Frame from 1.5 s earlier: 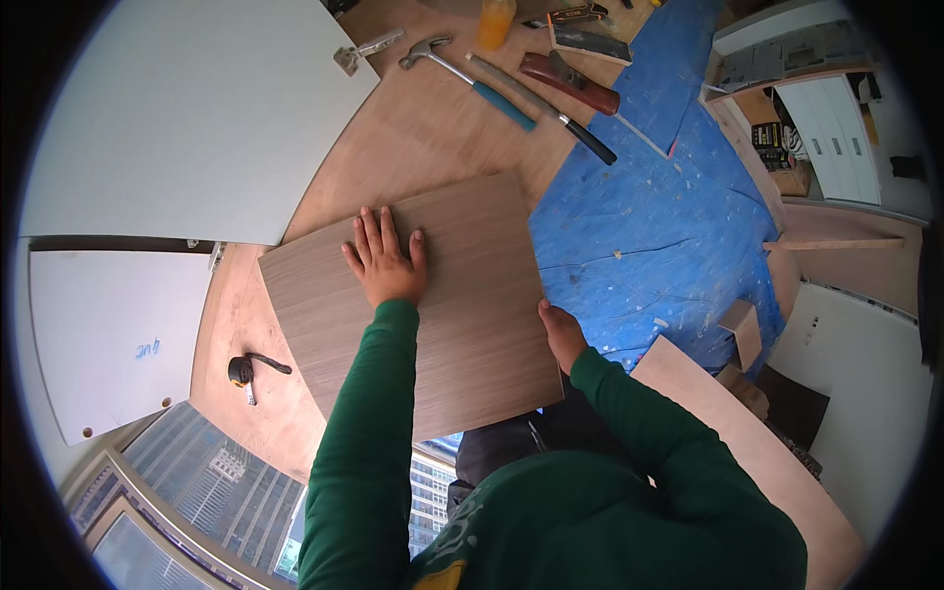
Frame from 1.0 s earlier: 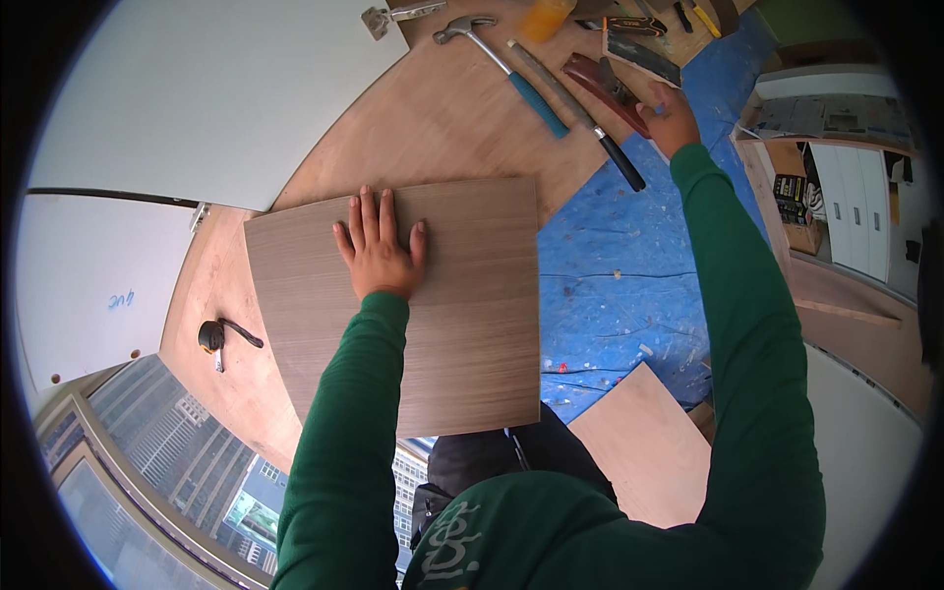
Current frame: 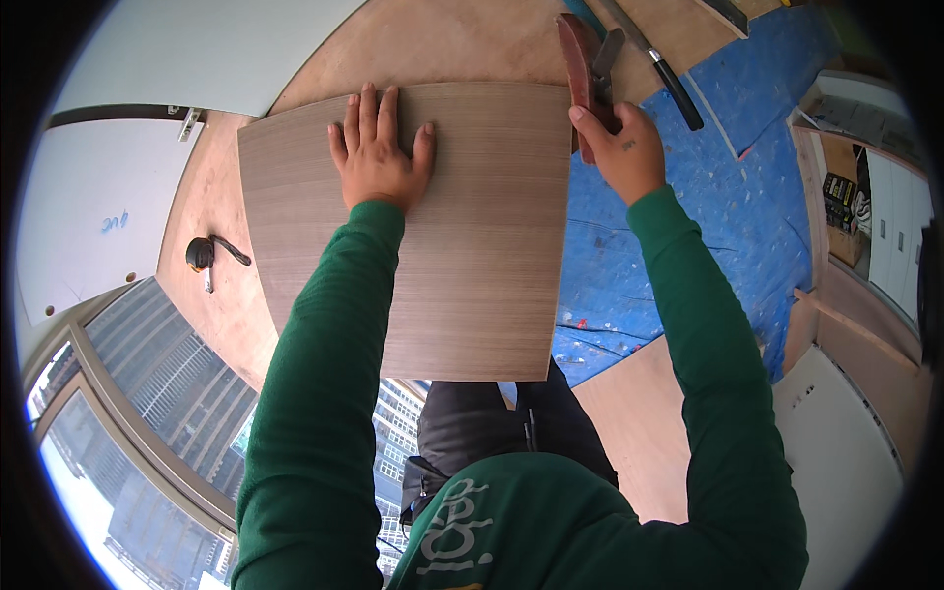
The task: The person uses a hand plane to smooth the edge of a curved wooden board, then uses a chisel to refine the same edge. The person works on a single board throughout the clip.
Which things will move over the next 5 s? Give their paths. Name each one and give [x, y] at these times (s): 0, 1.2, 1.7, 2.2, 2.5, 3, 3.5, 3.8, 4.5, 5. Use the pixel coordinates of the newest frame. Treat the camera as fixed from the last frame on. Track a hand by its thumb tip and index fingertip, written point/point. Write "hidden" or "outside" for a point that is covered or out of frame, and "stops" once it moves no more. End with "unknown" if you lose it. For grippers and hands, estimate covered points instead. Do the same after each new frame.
reddish-brown wooden hand plane: [588, 83] [573, 90] [569, 122] [564, 157] [564, 216] [555, 309] [585, 400] [579, 333] [556, 239] [554, 311]
gray-brown wood-grain board: [416, 229] [413, 233] [414, 235] [419, 244] [421, 247] stops
right hand: [571, 114]/[597, 125] [557, 97]/[602, 102] [557, 86]/[596, 84] [562, 133]/[599, 128] [553, 211]/[589, 222] [540, 325]/[571, 331] [570, 417]/[574, 405] [592, 326]/[589, 312] [557, 213]/[592, 216] [543, 312]/[578, 311]

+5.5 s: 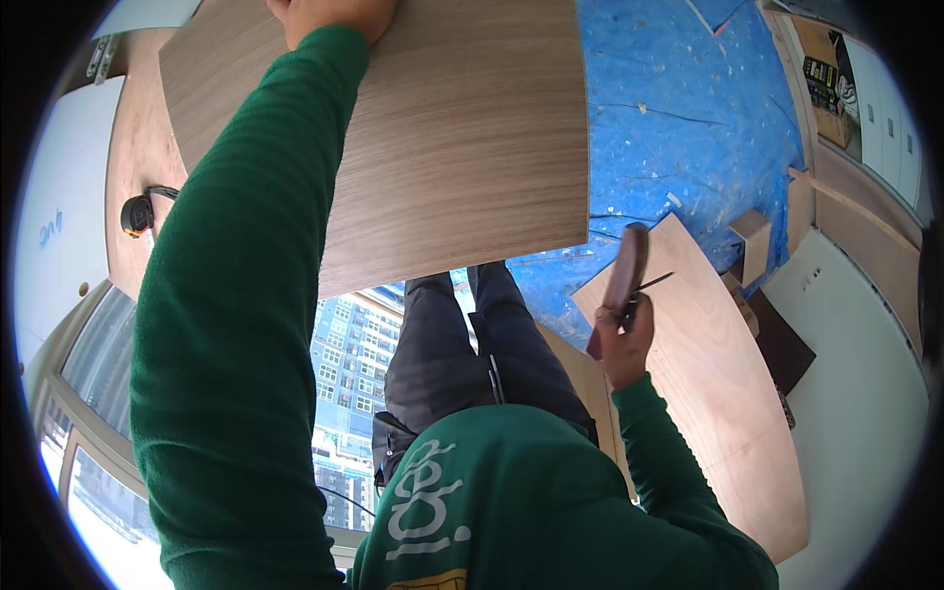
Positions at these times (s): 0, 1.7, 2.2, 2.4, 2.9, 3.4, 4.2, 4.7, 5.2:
reddish-brown wooden hand plane: [622, 288] outside [587, 24] [589, 79] [590, 265] [640, 18] outside outside [590, 56]
gray-brown wood-grain board: [394, 112] [390, 105] [390, 110] [390, 114] [392, 113] [387, 94] [385, 93] [392, 98] [391, 111]
right hand: [599, 310]/[616, 297] outside [559, 45]/[597, 44] [562, 99]/[603, 91] [568, 287]/[600, 262] [622, 17]/[635, 26] outside outside [562, 80]/[603, 73]

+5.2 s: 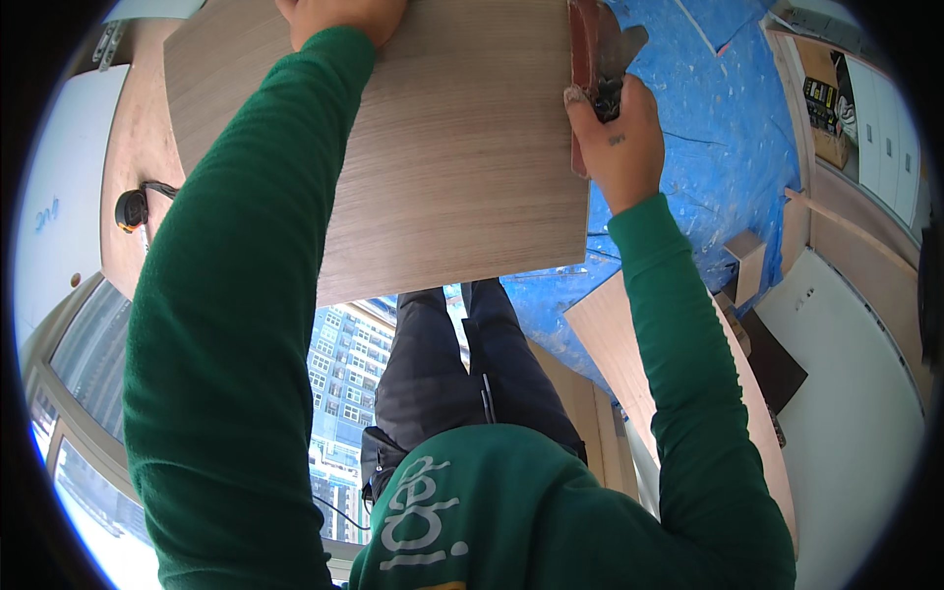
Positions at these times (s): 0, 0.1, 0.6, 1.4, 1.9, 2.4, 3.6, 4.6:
reddish-brown wooden hand plane: [596, 74] [597, 115] [600, 297] [646, 134] outside outside [635, 257] [582, 79]
right hand: [567, 97]/[608, 92] [565, 140]/[609, 126] [578, 308]/[603, 292] [631, 141]/[639, 138] outside outside [609, 272]/[633, 255] [570, 44]/[599, 43]

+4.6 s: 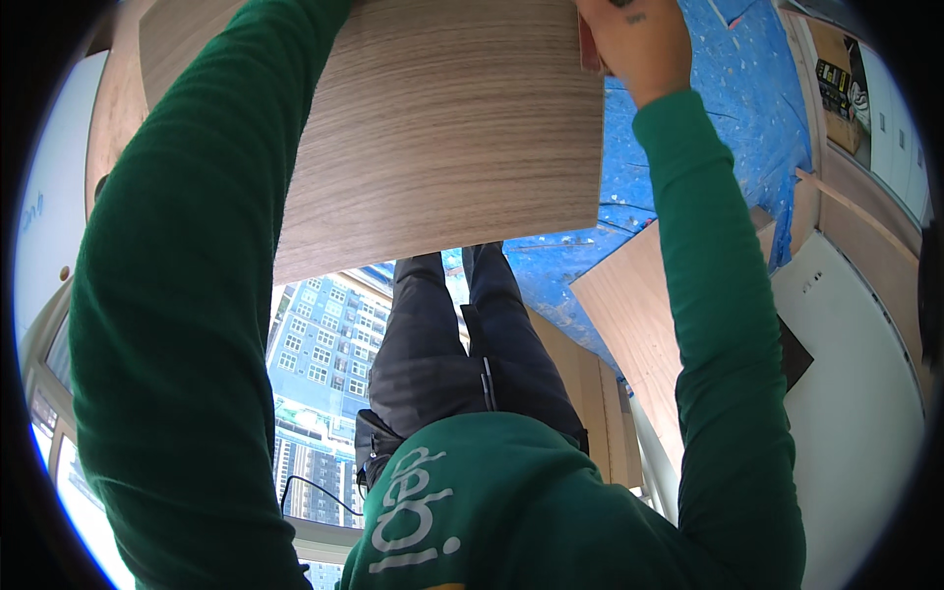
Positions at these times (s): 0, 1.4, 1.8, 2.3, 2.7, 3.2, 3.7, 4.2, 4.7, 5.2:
reddish-brown wooden hand plane: [593, 22] [545, 260] [536, 288] [622, 239] [673, 20] outside outside outside [606, 74] [600, 169]
gray-brown wood-grain board: hidden [373, 99] [365, 109] [365, 101] [366, 80] [364, 58] [367, 70] [371, 81] [372, 92] [370, 95]
right hand: outside [545, 295]/[568, 267] [539, 319]/[565, 292] [599, 261]/[621, 238] [660, 17]/[660, 24] outside outside outside [573, 98]/[616, 94] [569, 199]/[612, 178]

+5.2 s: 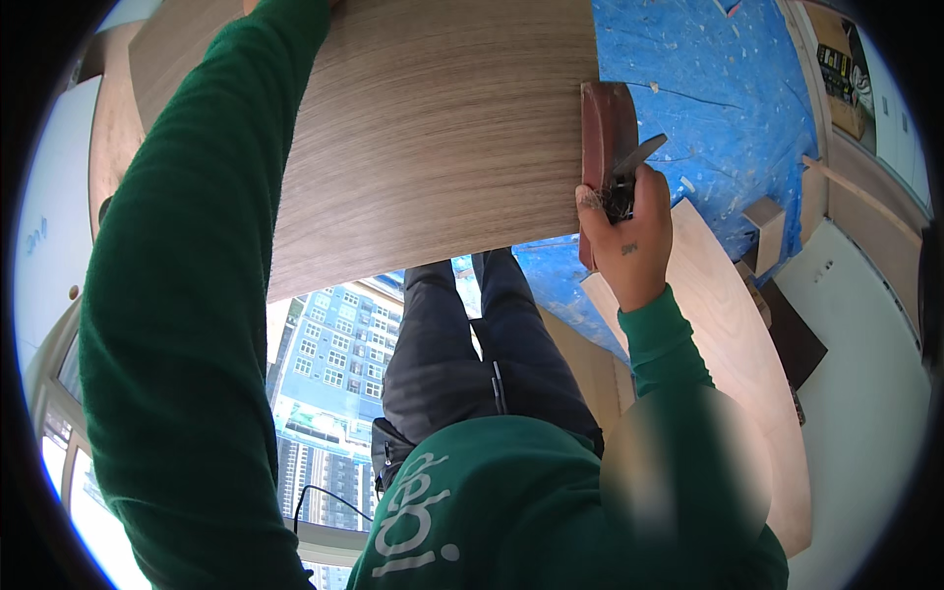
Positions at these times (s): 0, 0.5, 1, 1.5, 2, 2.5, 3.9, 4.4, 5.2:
reddish-brown wooden hand plane: [609, 167] [624, 284] [619, 225] [607, 234] [614, 233] [598, 222] hidden hidden hidden
gray-brown wood-grain board: [374, 100] [372, 103] [369, 104] [369, 101] hidden hidden [336, 52] [344, 30] [351, 27]
right hand: [579, 198]/[621, 175] [606, 296]/[625, 283] [603, 229]/[604, 220] [589, 242]/[592, 231] [599, 247]/[600, 229] [589, 234]/[584, 223] unknown

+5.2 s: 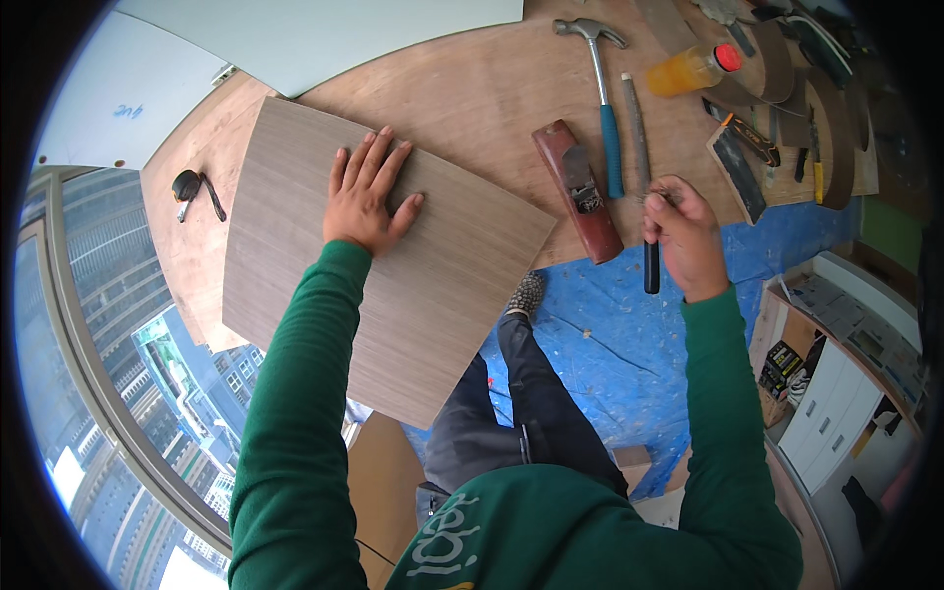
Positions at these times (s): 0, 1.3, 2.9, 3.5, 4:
reddish-brown wooden hand plane: [577, 190] [577, 190] [576, 189] [690, 171] [697, 154]
right hand: [653, 200]/[650, 198] [600, 206]/[600, 202] [583, 230]/[606, 180] [684, 211]/[707, 179] [688, 182]/[714, 158]

